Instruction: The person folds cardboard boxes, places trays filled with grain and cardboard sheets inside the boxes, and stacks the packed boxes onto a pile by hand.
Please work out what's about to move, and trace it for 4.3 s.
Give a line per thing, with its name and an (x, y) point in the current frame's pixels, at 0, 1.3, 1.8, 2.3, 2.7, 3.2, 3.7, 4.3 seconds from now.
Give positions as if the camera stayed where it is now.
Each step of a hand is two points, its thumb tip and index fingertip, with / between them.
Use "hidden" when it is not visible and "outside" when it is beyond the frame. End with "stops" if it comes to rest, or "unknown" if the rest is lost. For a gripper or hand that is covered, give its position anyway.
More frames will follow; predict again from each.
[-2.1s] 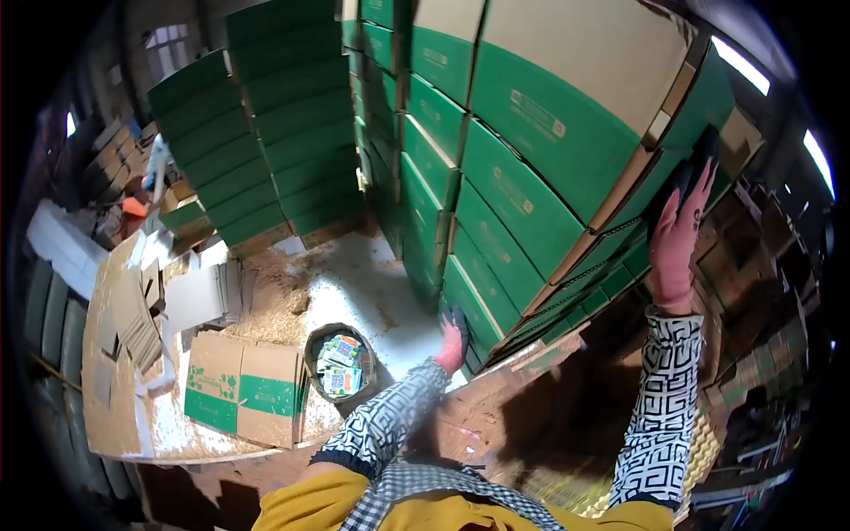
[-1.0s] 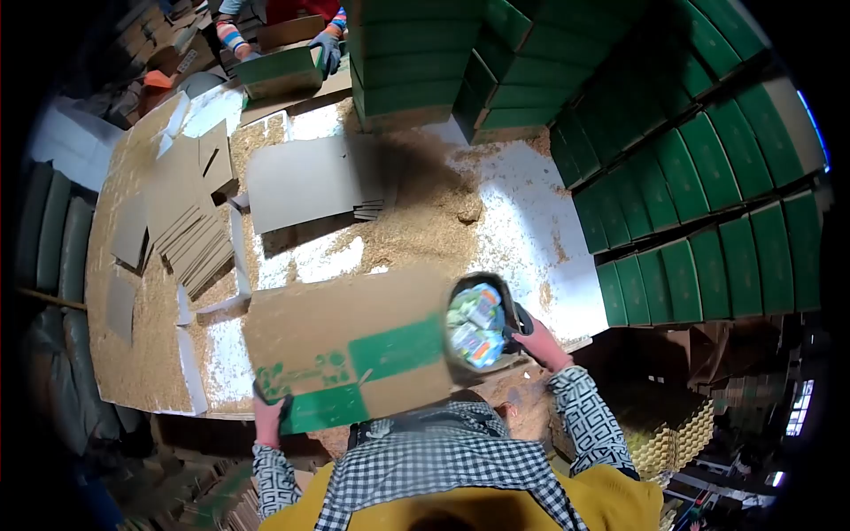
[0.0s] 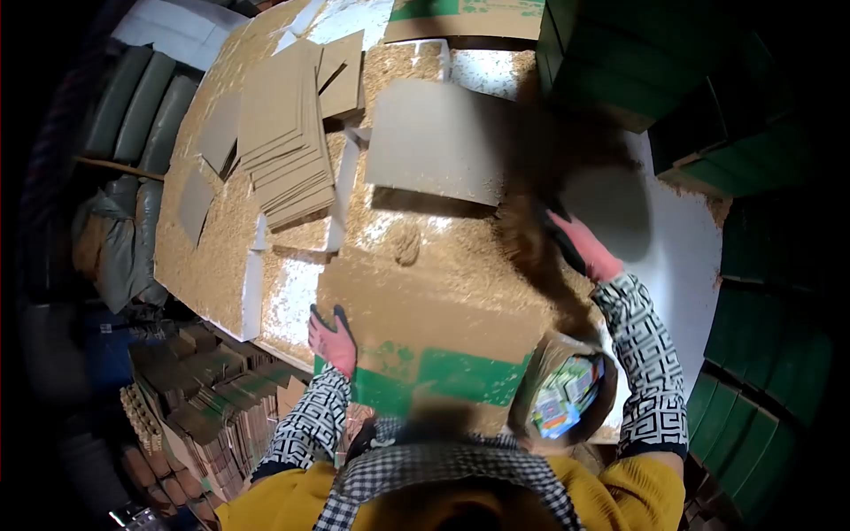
green and brown cardboard box: (428, 339) (336, 436) (332, 404) (379, 349) (329, 358) (359, 382) stops
white foam tray of grain: hidden (154, 385) (154, 385) (239, 274) (203, 299) (314, 335) (352, 361) (370, 371)
left hand: (337, 315)/(310, 309) (339, 469)/(345, 443) (236, 418)/(228, 353) (228, 311)/(232, 326) (185, 342)/(183, 328) (261, 340)/(284, 312) (248, 342)/(269, 328) (383, 170)/(376, 141)
right hand: (560, 221)/(566, 201) (411, 398)/(412, 379) (469, 352)/(463, 330) (420, 344)/(452, 303) (349, 357)/(335, 321) (332, 423)/(372, 348) (382, 430)/(424, 391) (559, 420)/(601, 407)

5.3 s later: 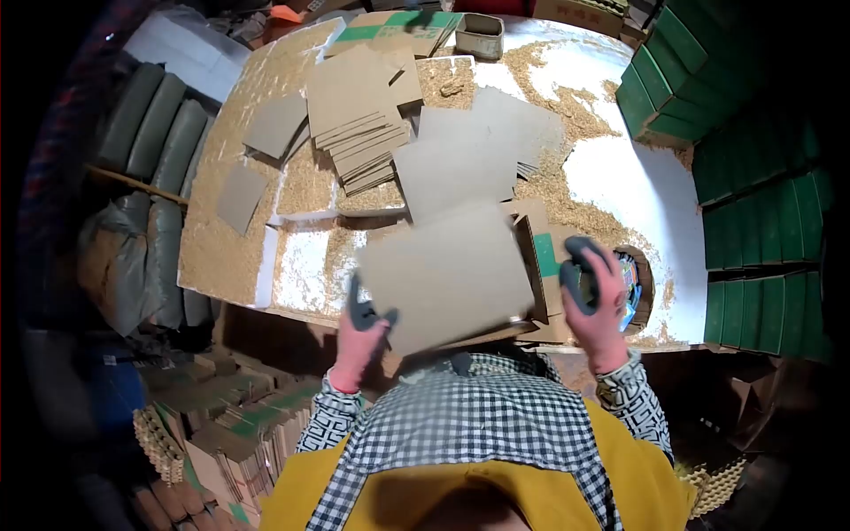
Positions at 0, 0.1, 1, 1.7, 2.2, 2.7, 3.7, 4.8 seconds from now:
green and brown cardboard box: (465, 299) (465, 299) (513, 242) (666, 199) stops
green and brown cardboard box: (545, 265) (545, 265) hidden (484, 271) (447, 273) (498, 278) (468, 238) (463, 275)
white foam tray of grain: (305, 186) (305, 186) (305, 186) (305, 186) (305, 186) (305, 186) (305, 186) (433, 182)
grey cardboard sheet: (445, 279) (446, 283) (516, 253) (668, 199) stops
left hand: (385, 314)/(354, 273) (398, 317)/(369, 277) (454, 254)/(450, 247) (400, 244)/(392, 240) (328, 203)/(333, 197) (448, 309)/(419, 249) (406, 188)/(403, 176) (351, 240)/(354, 222)
right hand: (555, 287)/(564, 255) (481, 316)/(479, 271) (585, 231)/(585, 210) (563, 207)/(586, 184) (568, 225)/(580, 219) (542, 266)/(555, 207) (526, 203)/(545, 170) (568, 172)/(529, 153)

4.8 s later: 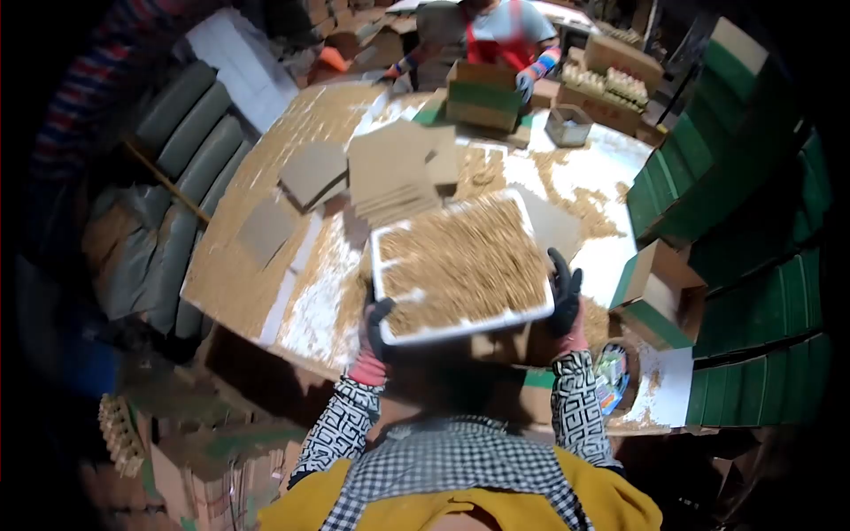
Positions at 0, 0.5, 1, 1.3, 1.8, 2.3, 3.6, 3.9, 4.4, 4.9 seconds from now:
green and brown cardboard box: (465, 365) (465, 365) (465, 365) (480, 332) (469, 329) (469, 329) (692, 306) (710, 300) (678, 289) (678, 289)
green and brown cardboard box: hidden hidden hidden hidden (598, 341) (598, 341) (598, 341) (598, 341) (527, 349) (491, 315)
white foam tray of grain: (461, 265) (528, 329) (490, 331) (474, 338) (474, 338) (474, 338) hidden hidden hidden hidden
grey cardboard sheet: (495, 244) (495, 244) (495, 244) (508, 269) (522, 225) (499, 271) (690, 300) (709, 310) (694, 283) hidden
left hand: (383, 305)/(385, 288) (447, 296)/(436, 277) (439, 258)/(437, 256) (480, 256)/(486, 226) (466, 222)/(465, 201) (428, 332)/(439, 314) (613, 297)/(606, 275) (638, 317)/(638, 301) (445, 303)/(412, 300) (381, 264)/(384, 269)
right hand: (582, 274)/(550, 253) (585, 347)/(604, 315) (535, 342)/(560, 318) (532, 342)/(554, 321) (616, 388)/(623, 379) (552, 356)/(548, 342) (722, 336)/(718, 324) (726, 332)/(719, 325) (645, 327)/(652, 306) (589, 298)/(590, 301)

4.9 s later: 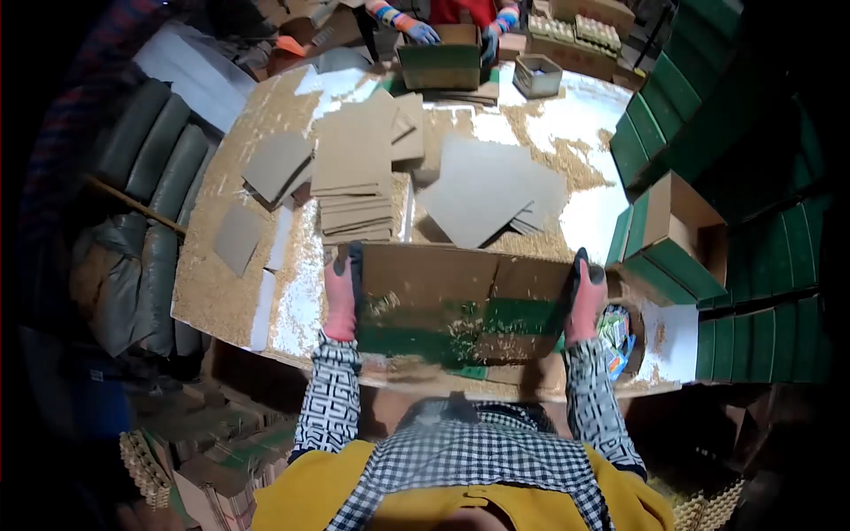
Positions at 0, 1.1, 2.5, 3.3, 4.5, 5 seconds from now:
green and brown cardboard box: (462, 305) (504, 363) (475, 319) (498, 329) (476, 348) (476, 348)
white foam tray of grain: (382, 239) (382, 239) (383, 226) (391, 235) (533, 352) (468, 348)
grey cardboard sheet: (475, 192) (475, 192) (475, 192) (475, 192) (475, 192) (480, 217)
left hand: (350, 253)/(355, 257) (434, 350)/(429, 334) (347, 244)/(339, 247) (346, 270)/(351, 261) (443, 304)/(449, 283) (443, 220)/(430, 199)
right hand: (581, 261)/(582, 264) (556, 388)/(530, 384) (535, 304)/(557, 264) (520, 311)/(521, 286) (592, 386)/(615, 347) (585, 346)/(597, 328)

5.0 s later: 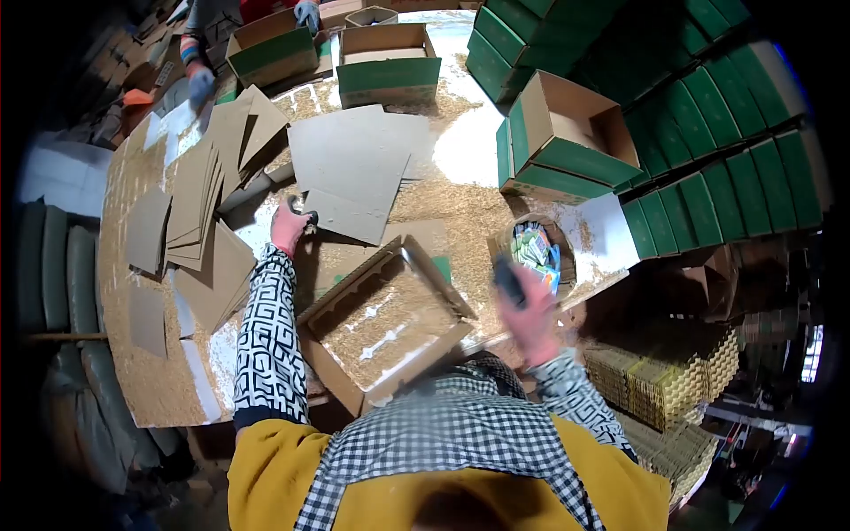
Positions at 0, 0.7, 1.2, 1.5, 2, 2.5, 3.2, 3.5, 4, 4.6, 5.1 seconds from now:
green and brown cardboard box: (385, 325) (385, 325) (385, 325) (385, 325) (466, 253) (611, 113) (583, 114) stops
green and brown cardboard box: (398, 252) (398, 252) (398, 252) (398, 252) (398, 252) (398, 252) (370, 292) (353, 300) (383, 343) (352, 334) (338, 343)
white foam tray of grain: hidden hidden hidden hidden hidden hidden (166, 398) (166, 398) (166, 398) (166, 398) (181, 381)
grey cardboard sheet: (348, 192) (259, 266) (373, 333) (380, 339) (472, 274) (615, 122) hidden hidden hidden hidden hidden
left hand: (311, 213)/(292, 197) (250, 380)/(230, 376) (372, 388)/(373, 377) (308, 372)/(264, 349) (351, 278)/(344, 268) (546, 171)/(543, 144) (283, 278)/(274, 285) (236, 291)/(246, 283) (403, 426)/(395, 387) (283, 336)/(255, 317) (187, 416)/(194, 425)
right hand: (500, 286)/(506, 263) (560, 256)/(557, 235) (410, 331)/(393, 317) (444, 279)/(432, 261) (520, 232)/(513, 201) (646, 143)/(640, 134) (429, 251)/(437, 239) (457, 202)/(460, 197) (394, 289)/(384, 237) (419, 278)/(411, 266) (366, 296)/(353, 256)

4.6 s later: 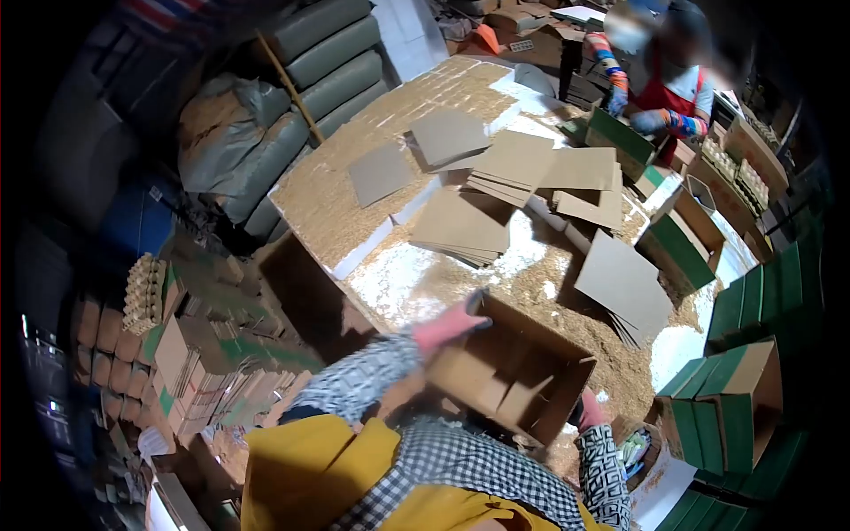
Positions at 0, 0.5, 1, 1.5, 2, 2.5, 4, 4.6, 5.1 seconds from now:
green and brown cardboard box: (511, 369) (500, 361) (491, 355) (485, 373) (485, 373) (485, 373) (485, 373) (489, 361) hidden
white foam tray of grain: (332, 226) (345, 229) (397, 244) (553, 381) (494, 373) (474, 367) hidden hidden hidden
brown cardboard sheet: (461, 223) (461, 223) (461, 223) (461, 223) (461, 223) (478, 258) (487, 355) (486, 367) hidden
left hand: (492, 320)/(483, 286) (321, 247)/(313, 256) (338, 256)/(353, 250) (463, 323)/(464, 299) (454, 283)/(457, 276) (440, 281)/(452, 264) (454, 394)/(469, 386) (451, 349)/(447, 329) (734, 406)/(752, 366)
right hand: (573, 390)/(575, 378) (551, 363)/(576, 335) (544, 354)/(560, 332) (604, 417)/(605, 407) (529, 396)/(551, 383) (623, 451)/(642, 441) (495, 389)/(502, 376) (524, 385)/(548, 379) unknown

